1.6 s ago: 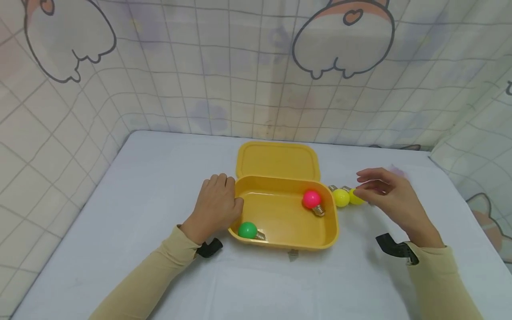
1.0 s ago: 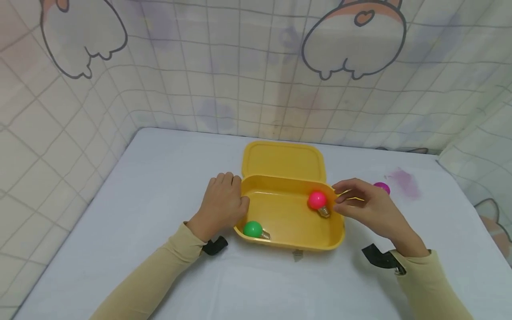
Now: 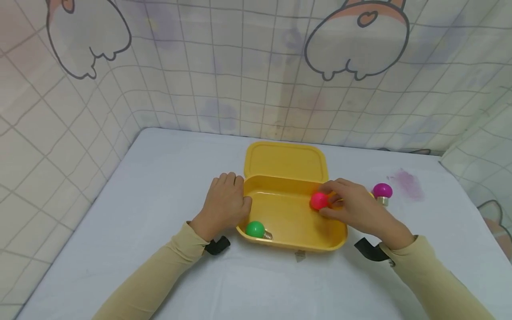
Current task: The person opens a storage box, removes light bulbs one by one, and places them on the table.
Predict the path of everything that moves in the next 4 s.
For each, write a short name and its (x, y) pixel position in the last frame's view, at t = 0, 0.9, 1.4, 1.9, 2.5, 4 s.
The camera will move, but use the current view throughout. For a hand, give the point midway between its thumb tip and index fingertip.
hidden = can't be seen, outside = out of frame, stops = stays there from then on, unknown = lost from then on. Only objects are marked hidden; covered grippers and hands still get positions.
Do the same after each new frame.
pink light bulb: (320, 202) (316, 201) (312, 201) (309, 206) (306, 208) (300, 219)
right hand: (316, 202) (308, 203) (308, 202) (306, 204) (304, 208) (298, 218)

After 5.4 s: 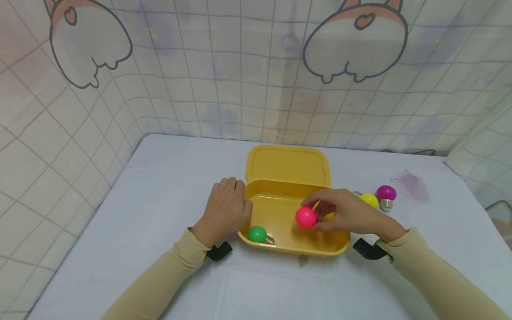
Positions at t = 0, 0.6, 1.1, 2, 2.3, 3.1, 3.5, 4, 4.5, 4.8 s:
pink light bulb: (306, 217) (325, 208) (347, 196) (362, 191) (368, 189) (390, 182) (397, 182) (403, 184) stops
right hand: (306, 217) (322, 208) (344, 198) (359, 192) (363, 191) (386, 183) (391, 182) (397, 183) stops

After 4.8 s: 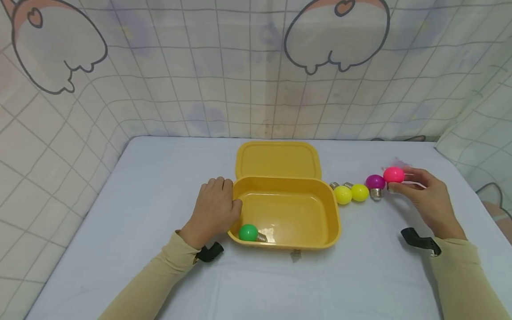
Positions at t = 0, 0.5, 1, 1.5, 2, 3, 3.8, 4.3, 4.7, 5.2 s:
pink light bulb: (394, 176) (387, 182) (384, 188) stops
right hand: (388, 176) (382, 181) (380, 186) (385, 182) (388, 179) (372, 172) (327, 184) (292, 200) (274, 207) (259, 213)

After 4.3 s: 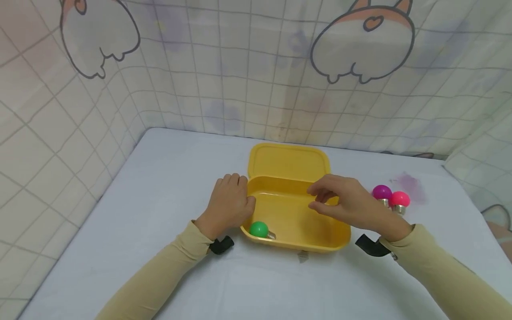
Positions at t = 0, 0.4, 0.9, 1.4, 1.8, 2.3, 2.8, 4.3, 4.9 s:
green light bulb: (260, 230) (260, 230) (260, 230) (260, 230) (260, 232) (260, 232) (260, 233) (263, 231) (273, 224)
right hand: (308, 202) (290, 207) (274, 212) (262, 224) (261, 228) (261, 230) (261, 230) (263, 228) (273, 222)

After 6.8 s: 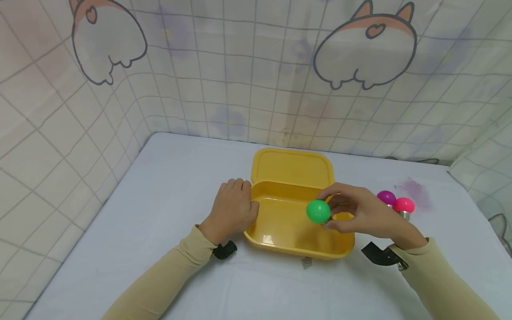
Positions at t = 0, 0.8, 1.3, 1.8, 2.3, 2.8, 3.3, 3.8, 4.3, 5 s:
green light bulb: (318, 212) (346, 203) (359, 197) (373, 191) (388, 185) (403, 182) (411, 185) (422, 188) (426, 192) (424, 199)
right hand: (318, 212) (346, 206) (360, 200) (371, 194) (384, 188) (398, 184) (406, 185) (415, 187) (417, 190) (416, 196)

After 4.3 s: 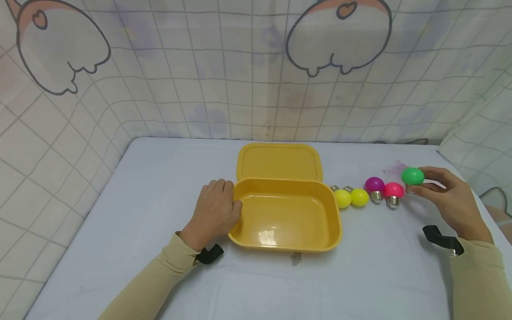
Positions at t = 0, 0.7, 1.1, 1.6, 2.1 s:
green light bulb: (413, 178) (413, 184) (409, 185) stops
right hand: (405, 176) (405, 182) (404, 184) (406, 183) (416, 172)

